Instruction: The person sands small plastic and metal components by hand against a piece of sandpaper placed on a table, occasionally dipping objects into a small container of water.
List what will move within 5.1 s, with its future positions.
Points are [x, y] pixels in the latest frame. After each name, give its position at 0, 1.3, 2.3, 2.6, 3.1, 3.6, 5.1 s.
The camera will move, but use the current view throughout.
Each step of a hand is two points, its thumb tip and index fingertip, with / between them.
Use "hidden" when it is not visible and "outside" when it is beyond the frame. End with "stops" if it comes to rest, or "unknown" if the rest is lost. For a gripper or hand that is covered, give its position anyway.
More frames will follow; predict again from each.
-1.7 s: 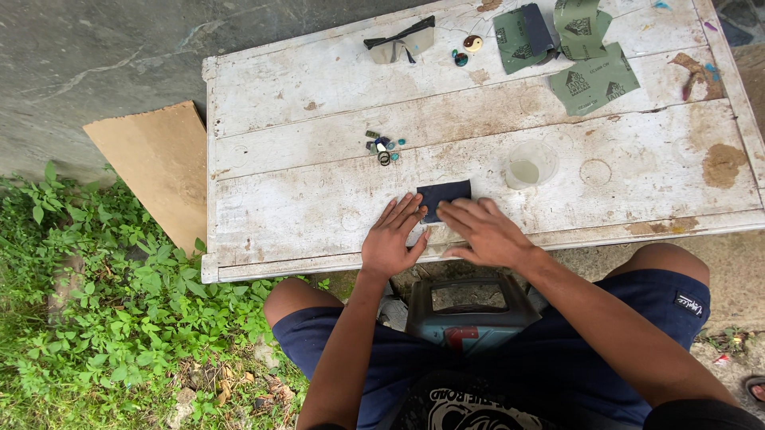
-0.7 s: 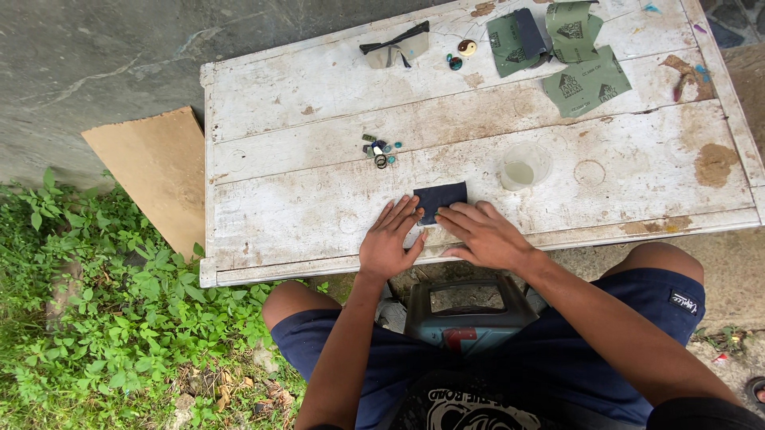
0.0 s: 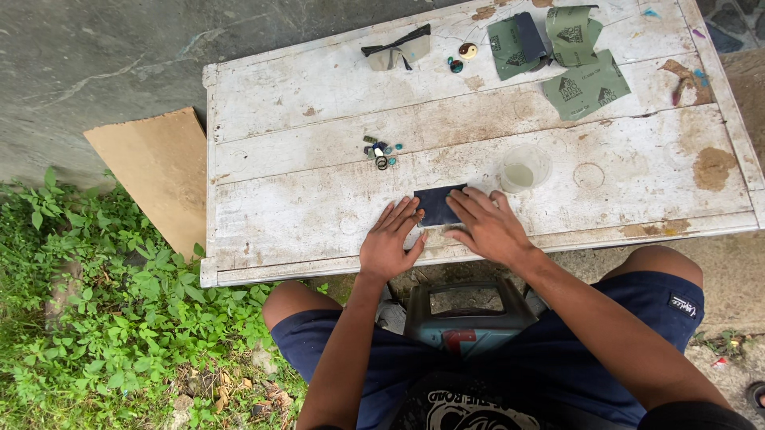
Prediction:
right hand: [445, 236]/[448, 199] [444, 235]/[447, 200] [438, 251]/[440, 210] [437, 247]/[443, 206] [444, 240]/[445, 202] [436, 259]/[432, 218] [437, 253]/[438, 211]

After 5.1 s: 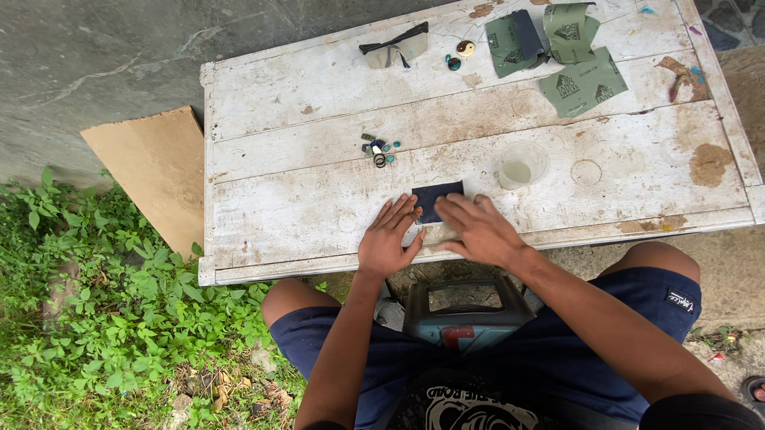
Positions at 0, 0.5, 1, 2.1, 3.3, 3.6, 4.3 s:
small flat turquoise piece: hidden hidden hidden hidden [430, 195] [445, 213] [465, 213]
right hand: [435, 250]/[436, 208] [432, 240]/[438, 199] [428, 252]/[429, 210] [438, 231]/[441, 204] [434, 195]/[429, 191] [460, 220]/[453, 221] [481, 218]/[468, 217]

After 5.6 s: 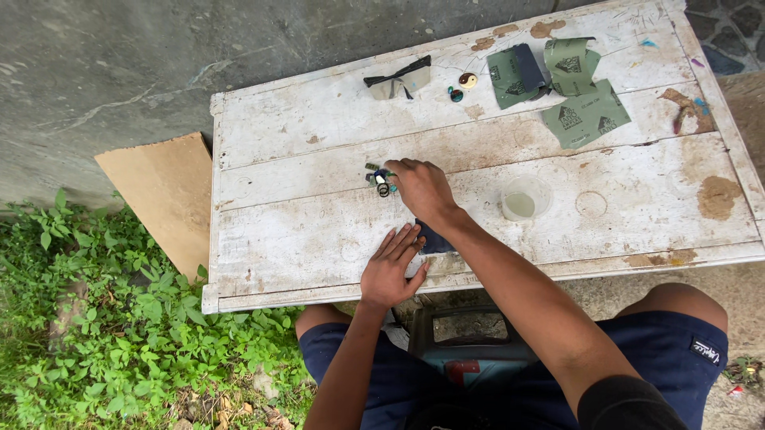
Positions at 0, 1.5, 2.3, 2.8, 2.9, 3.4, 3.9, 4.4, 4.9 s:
dark navy folded sandpaper: [435, 238] [435, 234] [458, 224] stops
green-backed gray sandpaper sheet: [570, 66] [570, 66] [570, 66] [570, 66] [570, 66] [568, 57] [547, 97] [495, 130] [486, 144]
left hand: [428, 262]/[425, 239] [435, 258]/[432, 224] [442, 258]/[438, 220] [431, 240]/[426, 211] stops
right hand: [393, 180]/[388, 169] [463, 233]/[449, 212] [462, 228]/[451, 215] [596, 69]/[605, 48] [597, 50]/[612, 15] [603, 34]/[608, 31] [577, 97]/[600, 76] [516, 131]/[521, 119] [509, 151]/[503, 146]

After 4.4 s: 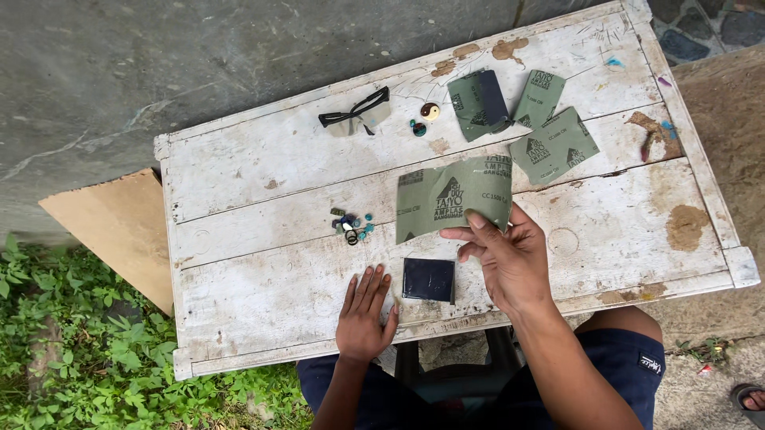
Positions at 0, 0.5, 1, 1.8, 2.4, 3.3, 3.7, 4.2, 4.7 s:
dark navy folded sandpaper: [428, 279] [428, 279] [428, 279] [416, 280] [420, 282] [457, 296] [435, 288] [545, 203] [553, 222]
green-backed gray sandpaper sheet: [453, 197] [446, 210] [432, 221] [417, 230] stops
right hand: [472, 221]/[476, 202] [466, 237]/[460, 232] [453, 244]/[452, 224] [421, 274]/[422, 232] [438, 303]/[425, 270] [456, 313]/[450, 299] [451, 317]/[445, 296] [568, 226]/[576, 200] [562, 231]/[603, 193]

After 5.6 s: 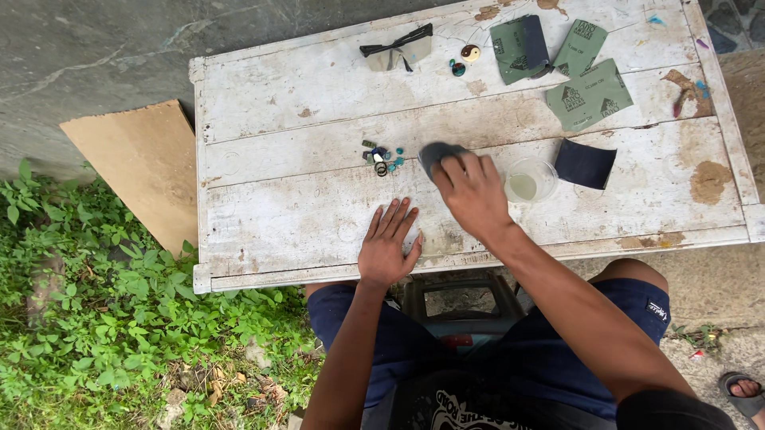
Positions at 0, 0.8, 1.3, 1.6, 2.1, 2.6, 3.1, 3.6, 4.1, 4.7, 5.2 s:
green-backed gray sandpaper sheet: [441, 159] [447, 203] [447, 205] [446, 201] [445, 197] [447, 200] [445, 204] [445, 205] [445, 207] [441, 208] [439, 210]
yin-yang disc: [470, 53] [470, 53] [470, 53] [466, 54] [459, 56] [442, 103] [435, 154] [438, 153] [434, 156] [431, 160] [436, 188]
dark teal round piece: [458, 69] [458, 69] [458, 69] [458, 69] [456, 70] hidden hidden hidden hidden [455, 144] [455, 144]
small teal bead: [452, 62] [452, 62] [452, 62] [452, 62] [450, 91] [448, 122] [446, 155] hidden hidden hidden [462, 157]
right hand: [443, 170]/[438, 168] [430, 234]/[431, 219] [437, 128]/[437, 114] [482, 73]/[452, 43] [461, 76]/[452, 63] [451, 113]/[441, 117] [452, 151]/[431, 150] [460, 151]/[461, 154] [446, 152]/[441, 152] [431, 170]/[429, 160] [447, 205]/[453, 199]

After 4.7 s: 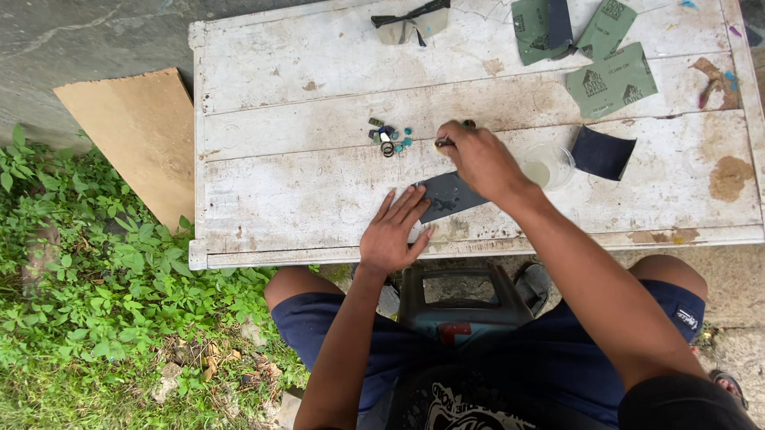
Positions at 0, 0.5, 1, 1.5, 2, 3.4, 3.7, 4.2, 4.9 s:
yin-yang disc: [443, 142] [447, 173] [451, 205] [533, 172] hidden [447, 195] [448, 190] [450, 192] [441, 203]
left hand: [431, 227]/[430, 199] [424, 214]/[417, 184] [427, 216]/[423, 188] [426, 215]/[420, 186] [427, 214]/[419, 185] [427, 217]/[424, 189] [426, 218]/[424, 188] [430, 222]/[431, 195] [428, 221]/[431, 196]
right hand: [443, 153]/[441, 143] [456, 192]/[464, 185] [455, 207]/[452, 193] [538, 176]/[537, 168] [534, 170]/[545, 164] [459, 206]/[455, 200] [459, 202]/[452, 191] [451, 203]/[450, 185] [445, 215]/[439, 205]

